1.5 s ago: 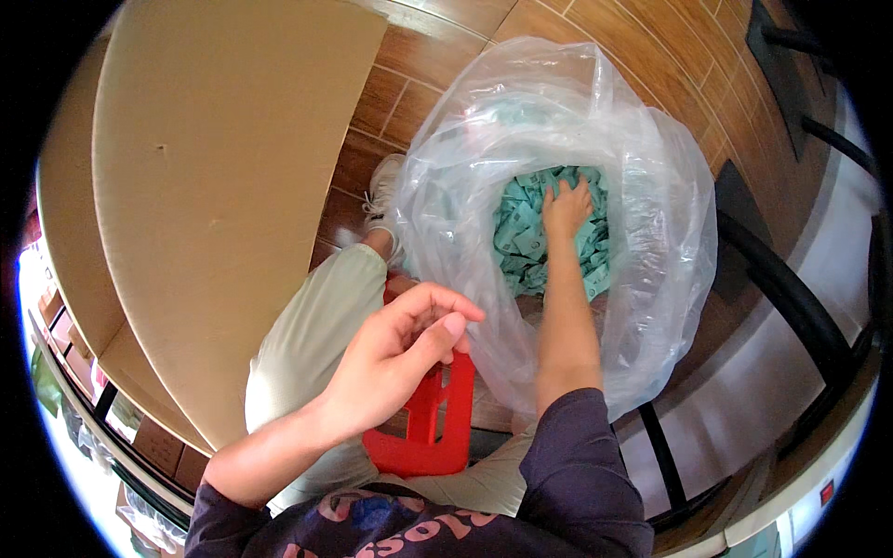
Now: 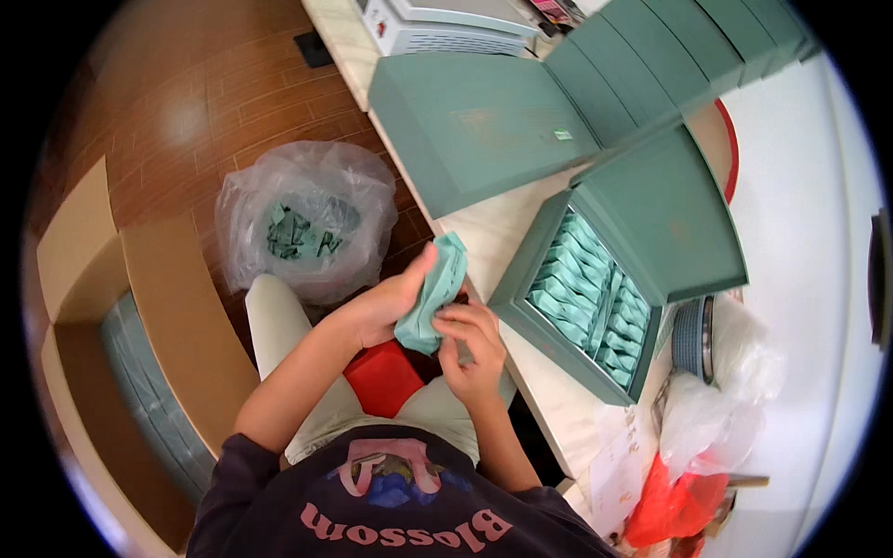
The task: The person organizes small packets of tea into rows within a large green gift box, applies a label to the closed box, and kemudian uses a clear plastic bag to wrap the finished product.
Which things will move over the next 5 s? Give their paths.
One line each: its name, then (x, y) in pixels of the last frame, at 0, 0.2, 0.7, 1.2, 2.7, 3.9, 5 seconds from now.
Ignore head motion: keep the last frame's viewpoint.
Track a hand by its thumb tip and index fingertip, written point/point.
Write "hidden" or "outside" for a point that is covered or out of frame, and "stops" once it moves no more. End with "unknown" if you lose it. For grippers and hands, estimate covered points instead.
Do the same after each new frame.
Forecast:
bunch of mint green tea packets: (433, 293) (490, 329) (561, 355) (566, 331) (635, 363) (648, 366) (648, 366)
left hand: (434, 249)/(466, 279) (511, 314)/(497, 298) (556, 377)/(540, 302) (568, 302)/(517, 277) (602, 340)/(629, 333) (609, 346)/(612, 343) (620, 345)/(637, 318)
right hand: (446, 334)/(441, 325) (522, 354)/(541, 326) (558, 347)/(566, 331) (516, 397)/(531, 377) (618, 381)/(631, 361) (624, 386)/(631, 374) (667, 346)/(672, 336)

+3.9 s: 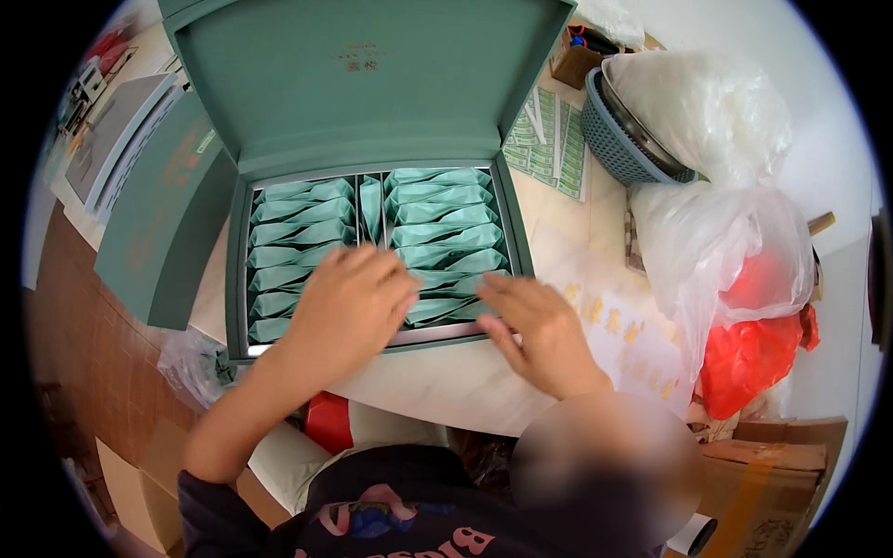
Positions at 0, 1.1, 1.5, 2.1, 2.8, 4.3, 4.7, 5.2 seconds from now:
translucent sheet with gold lettering: (621, 335) (621, 335) (621, 335) (621, 335) (615, 352) (259, 288) (310, 255) (248, 286)
left hand: (401, 300)/(405, 290) (463, 257)/(464, 202) (453, 258)/(458, 203) (447, 227)/(453, 185) (324, 345)/(303, 337) (222, 235)/(231, 237) (251, 225)/(237, 201) (231, 227)/(224, 205)
right hand: (485, 323)/(490, 295) (535, 202)/(533, 184) (510, 264)/(506, 255) (614, 263)/(619, 266) (590, 242)/(599, 257) (431, 193)/(459, 204) (486, 172)/(495, 169) (567, 111)/(577, 106)

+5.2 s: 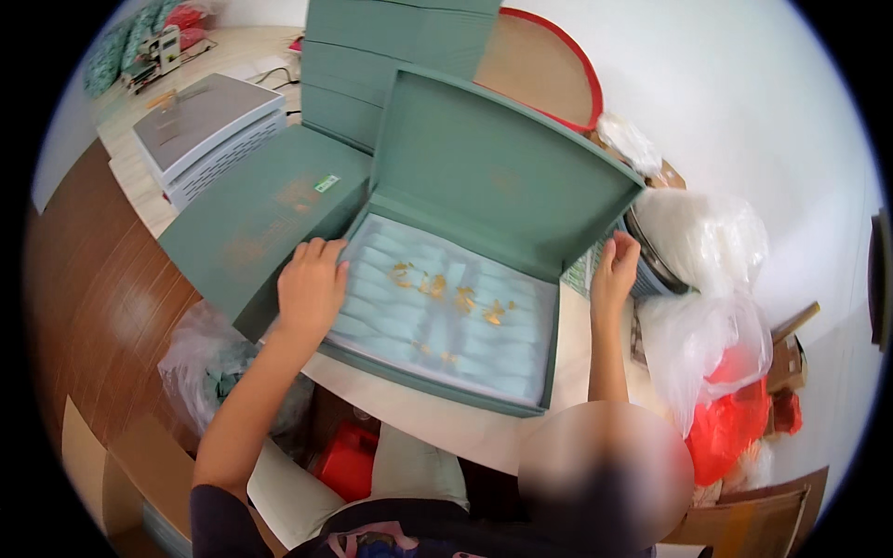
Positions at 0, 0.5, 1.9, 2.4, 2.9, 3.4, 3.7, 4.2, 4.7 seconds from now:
green gift box with hinged lid: (453, 279) (448, 306) (436, 345) (455, 316) (389, 328) (395, 313) (396, 318) (395, 325) (352, 344)
left hand: (341, 267)/(341, 245) (315, 337)/(316, 304) (387, 495)/(390, 453) (360, 433)/(297, 388) (319, 402)/(267, 367) (302, 399)/(245, 371) (298, 405)/(245, 378) (301, 402)/(245, 374) (344, 417)/(278, 384)
right hand: (609, 240)/(615, 236) (657, 269)/(618, 263) (460, 442)/(524, 426) (622, 299)/(594, 276) (554, 266)/(567, 258) (536, 219)/(555, 223) (536, 222)/(551, 226) (541, 219)/(550, 223) (556, 207)/(557, 205)

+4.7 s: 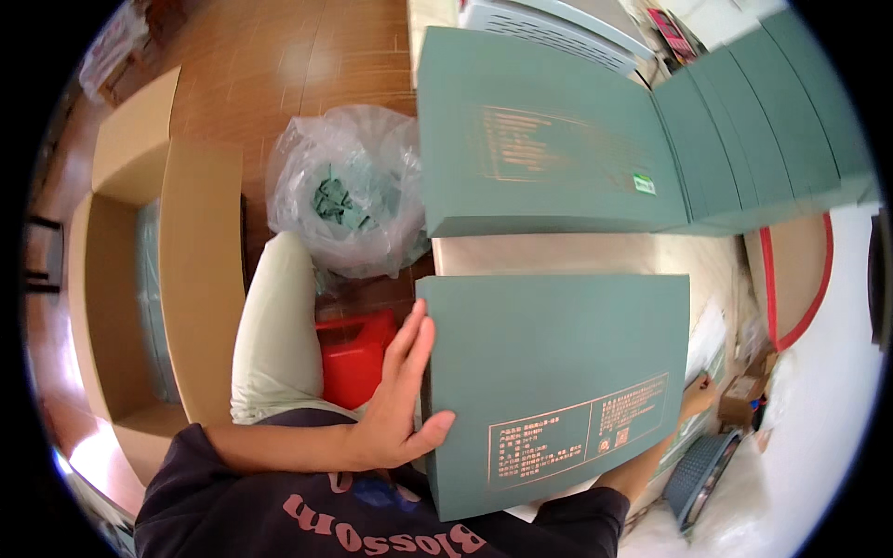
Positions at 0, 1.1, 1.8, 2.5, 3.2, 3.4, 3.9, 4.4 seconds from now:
green gift box with hinged lid: (551, 388) (523, 388) (501, 381) (527, 379) (518, 341) stops
small green label sticker: hidden (731, 386) (732, 392) (688, 412) (621, 433) (620, 425) stops
left hand: (453, 414)/(428, 319) (442, 319)/(469, 333) (396, 324)/(422, 319) (414, 265)/(439, 263) (533, 471)/(578, 446) (551, 449)/(600, 427) (557, 450)/(596, 420) (560, 451)/(605, 421)
right hand: (707, 379)/(708, 377) (721, 389)/(741, 389) (713, 389)/(741, 394) (693, 401)/(718, 413) (623, 433)/(627, 428) (622, 426)/(631, 419) (619, 427)/(628, 422) (614, 427)/(627, 423)

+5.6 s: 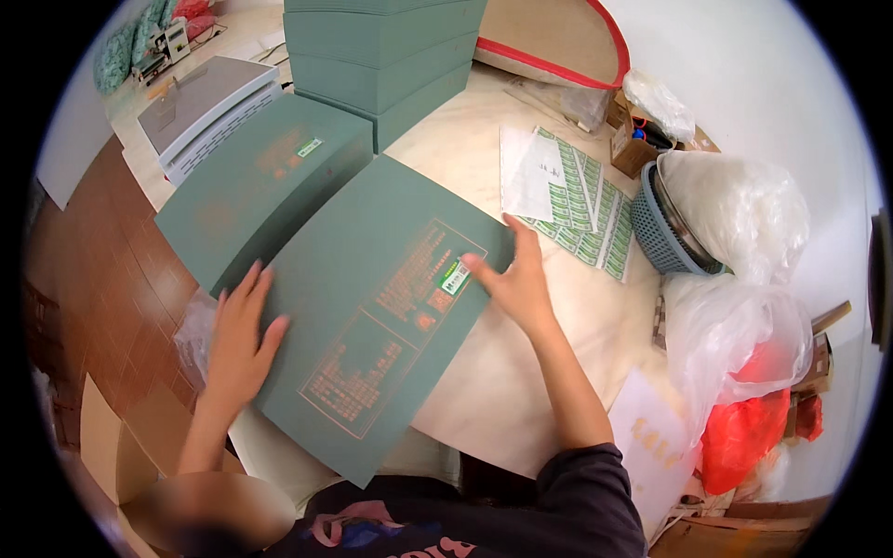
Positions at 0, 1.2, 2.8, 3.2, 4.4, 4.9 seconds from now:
green gift box with hinged lid: (374, 310) (235, 178) (241, 163) (218, 166) stops
small green label sticker: (455, 276) (281, 113) (297, 100) (282, 101) stops
left hand: (278, 321)/(261, 272) (139, 228)/(150, 231) (138, 191)/(142, 200) (153, 269)/(159, 266) (207, 473)/(203, 472) (219, 473)/(213, 470)
right hand: (471, 253)/(504, 218) (332, 92)/(344, 74) (358, 77)/(383, 75) (277, 98)/(256, 21) unknown

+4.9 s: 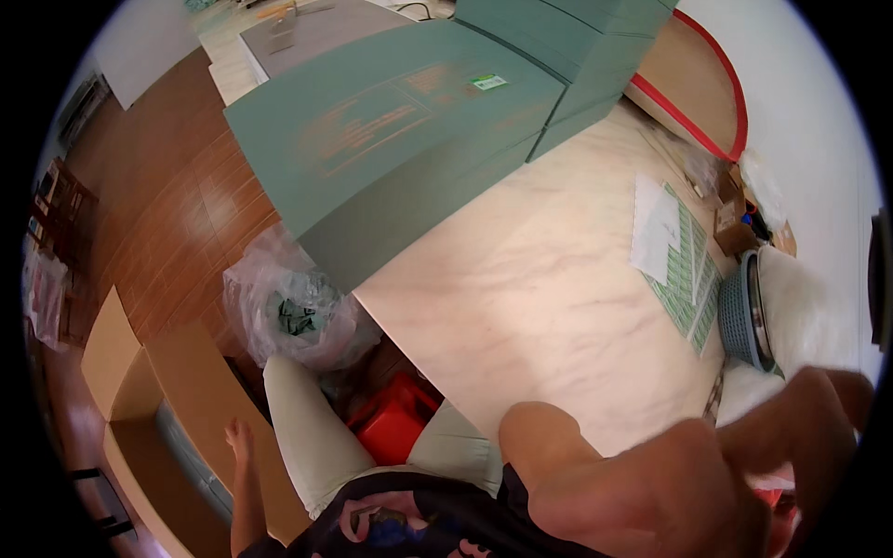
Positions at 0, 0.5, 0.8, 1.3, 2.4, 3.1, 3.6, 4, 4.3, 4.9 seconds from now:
plastic-wrapped green gift box: hidden hidden hidden (281, 494) (279, 497) (274, 500) (199, 531) (78, 412) (296, 218) (617, 330)
left hand: (240, 419)/(233, 413) (246, 440)/(234, 433) (234, 486)/(224, 481) (298, 527)/(300, 529) (291, 508)/(269, 517) (275, 511)/(242, 512) (196, 549)/(163, 548) unknown

